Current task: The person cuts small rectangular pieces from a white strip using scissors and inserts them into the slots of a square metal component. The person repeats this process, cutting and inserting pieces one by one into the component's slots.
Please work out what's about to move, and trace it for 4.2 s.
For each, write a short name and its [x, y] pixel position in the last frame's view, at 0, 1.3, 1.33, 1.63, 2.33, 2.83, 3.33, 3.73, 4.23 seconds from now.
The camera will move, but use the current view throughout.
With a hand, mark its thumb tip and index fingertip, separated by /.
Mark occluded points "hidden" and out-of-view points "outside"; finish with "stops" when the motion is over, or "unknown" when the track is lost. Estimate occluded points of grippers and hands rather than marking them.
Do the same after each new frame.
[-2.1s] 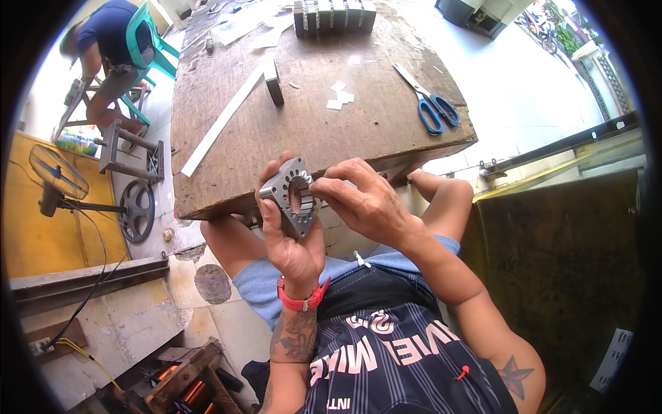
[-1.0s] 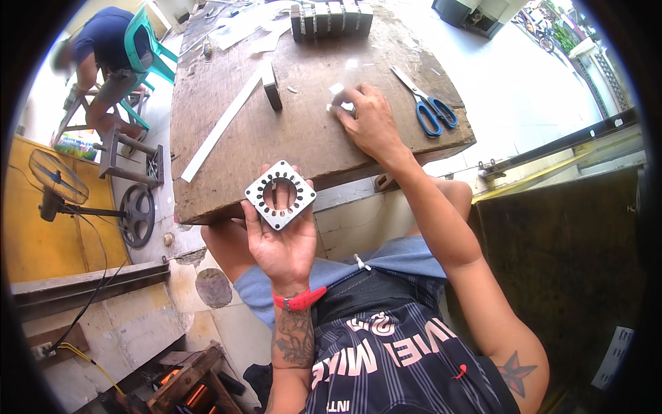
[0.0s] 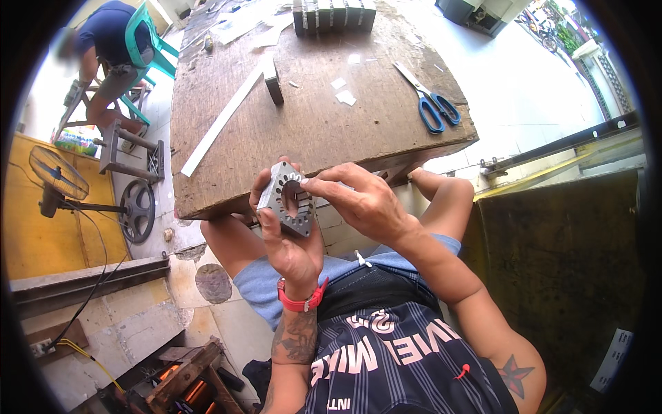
square metal stator core: [289, 199] [289, 195] [290, 196] [290, 191] [292, 193] [278, 189] [286, 196] stops
small white rectangular piece: [349, 100] [312, 182] [312, 182] [306, 181] hidden hidden hidden hidden hidden
small white rectangular piece: [343, 96] [343, 96] [343, 96] [343, 96] [343, 96] [341, 101] [314, 185] [307, 189] [309, 189]
left hand: [256, 216]/[263, 170] [252, 216]/[260, 163] [254, 216]/[261, 163] [258, 208]/[261, 158] [242, 206]/[267, 158] [234, 202]/[256, 162] [259, 210]/[254, 165] unknown
right hand: [327, 199]/[307, 184] [322, 195]/[316, 178] [322, 195]/[316, 178] [330, 193]/[312, 179] [344, 149]/[343, 135] [341, 108]/[341, 105] [324, 193]/[315, 176] [317, 197]/[313, 182] [315, 195]/[312, 179]

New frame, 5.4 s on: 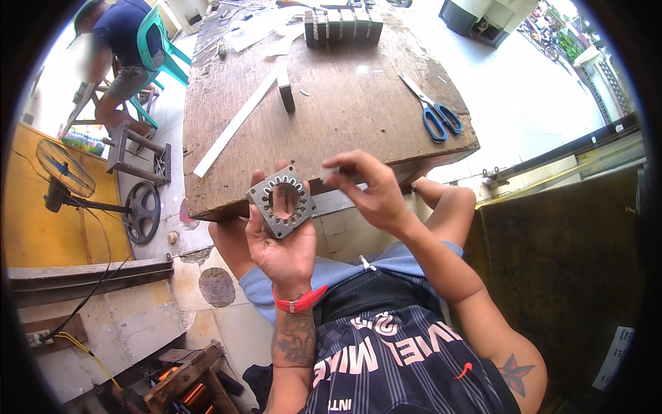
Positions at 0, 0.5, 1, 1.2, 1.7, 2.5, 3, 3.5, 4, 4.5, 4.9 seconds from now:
square metal stator core: [282, 201] [293, 204] [295, 205] [295, 206] [292, 201] [284, 199] [295, 204] [294, 206] [295, 208] [300, 204] [311, 207]
small white rectangular piece: [329, 172] [312, 195] [310, 199] [318, 197] hidden hidden hidden hidden hidden hidden hidden
small white rectangular piece: [362, 69] [362, 69] [362, 69] [362, 69] [362, 69] [344, 148] [324, 188] [313, 203] [314, 198] hidden hidden
left hand: [247, 209]/[258, 172] [266, 211]/[269, 172] [267, 211]/[270, 173] [266, 213]/[270, 174] [255, 210]/[267, 173] [236, 203]/[261, 171] [249, 208]/[270, 175] [260, 211]/[274, 178] [255, 213]/[272, 177] [248, 206]/[277, 171] [254, 202]/[289, 171]
right hand: [330, 179]/[328, 161] [321, 200]/[321, 187] [330, 209]/[315, 197] [326, 206]/[319, 190] [332, 197]/[330, 180] [348, 178]/[352, 155] [330, 201]/[324, 182] [331, 211]/[317, 200] [320, 207]/[316, 189] [350, 180]/[334, 181] [354, 172]/[327, 186]

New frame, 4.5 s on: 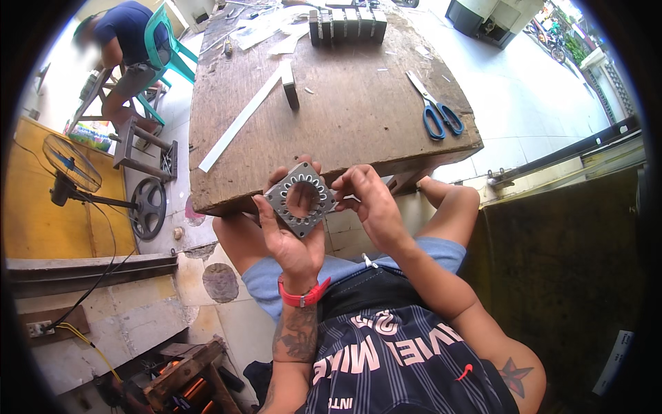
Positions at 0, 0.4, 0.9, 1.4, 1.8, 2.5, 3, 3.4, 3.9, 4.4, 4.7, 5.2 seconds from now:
square metal stator core: [301, 199] [313, 202] [268, 116] [266, 108] stops
long white strip: [240, 119] [240, 119] [240, 119] [247, 112] [192, 178] [250, 211] [255, 217] [240, 198] [239, 197] [236, 195] [235, 199] [240, 197]
blue-handled scissors: [432, 105] [432, 105] [432, 105] [432, 105] [432, 105] [424, 113] [357, 159] [351, 208] [342, 203] stops
left hand: [251, 200]/[281, 166] [257, 196]/[292, 167] [255, 86]/[250, 94] [230, 105]/[221, 99] [193, 164]/[189, 159] [279, 183]/[278, 170] [300, 183]/[297, 172] [285, 164]/[281, 156] [291, 164]/[288, 157] [291, 163]/[289, 156] [294, 168]/[291, 160] [297, 165]/[289, 155]
right hand: [352, 176]/[336, 177] [357, 169]/[330, 182] [536, 410]/[494, 411] outside [434, 154]/[440, 142] [404, 133]/[409, 104] [336, 182]/[338, 158] [337, 228]/[341, 209] [325, 222]/[331, 205] [325, 220]/[331, 208] [325, 219]/[331, 209] [323, 224]/[330, 210]

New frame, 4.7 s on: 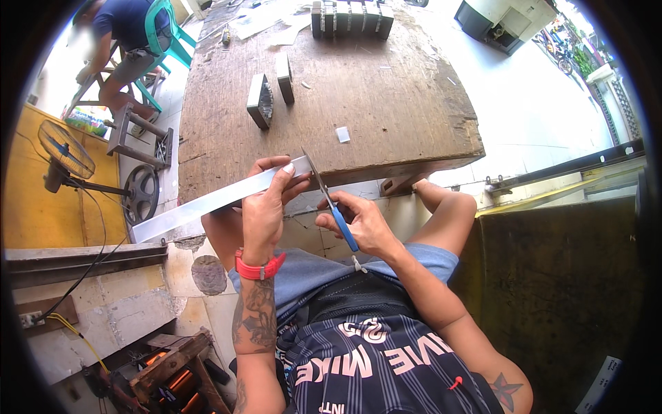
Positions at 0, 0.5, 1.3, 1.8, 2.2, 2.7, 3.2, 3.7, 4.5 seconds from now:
long white strip: [221, 198] [227, 196] [224, 201] [231, 196] [233, 195] [226, 195] [238, 193] [231, 200] [243, 190]

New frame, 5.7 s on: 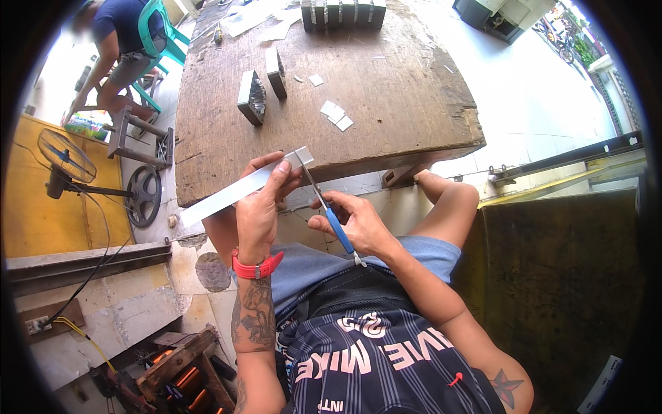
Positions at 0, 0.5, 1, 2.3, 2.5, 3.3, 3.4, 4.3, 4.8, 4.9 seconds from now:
square metal stator core: [251, 98] [251, 98] [251, 98] [251, 98] [251, 98] [251, 98] [253, 97] [280, 174] [281, 189] [281, 189]
long white strip: [246, 185] [243, 181] [250, 182] [255, 185] [256, 181] [226, 129] stops
blue-handled scissors: [326, 207] [326, 210] [325, 207] [326, 212] [325, 208] [422, 102] stops
small white rectangular piece: [344, 123] [344, 123] [344, 123] [344, 123] [344, 123] [344, 123] [348, 122] [326, 184] [297, 187] [297, 183]
left hand: [281, 165]/[277, 154] [272, 163]/[270, 152] [280, 165]/[277, 154] [282, 171]/[275, 159] [282, 168]/[276, 157] [234, 97]/[227, 107] [252, 92]/[248, 107] [227, 176]/[259, 138] [242, 198]/[261, 154] [242, 198]/[261, 154]
right hand: [307, 225]/[319, 209] [310, 228]/[320, 212] [306, 226]/[317, 209] [308, 232]/[319, 215] [306, 227]/[316, 213] [366, 127]/[371, 114] [356, 128]/[364, 120] [331, 190]/[329, 169] [324, 193]/[308, 181] [322, 191]/[308, 176]

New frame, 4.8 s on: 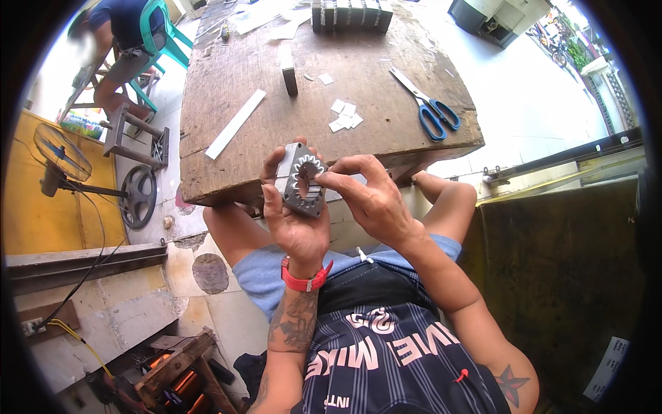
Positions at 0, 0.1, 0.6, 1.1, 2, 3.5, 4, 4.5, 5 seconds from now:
square metal stator core: [302, 180] [302, 179] [299, 177] [302, 173] [283, 188] [308, 191] stops
small white rectangular piece: hidden hidden [355, 119] [355, 119] [354, 121] [328, 171] [331, 175] [329, 174] [323, 176]
left hand: [258, 190]/[276, 147] [258, 190]/[276, 147] [250, 189]/[268, 148] [256, 177]/[279, 145] [238, 188]/[267, 157] [270, 184]/[293, 155] [268, 187]/[290, 159] [270, 189]/[288, 159] [263, 190]/[285, 160]
right hand: [336, 188]/[323, 175] [334, 186]/[323, 170] [325, 197]/[324, 172] [357, 127]/[361, 114] [355, 125]/[362, 115] [339, 186]/[331, 172] [330, 189]/[333, 176] [335, 186]/[331, 172] [330, 196]/[326, 175]

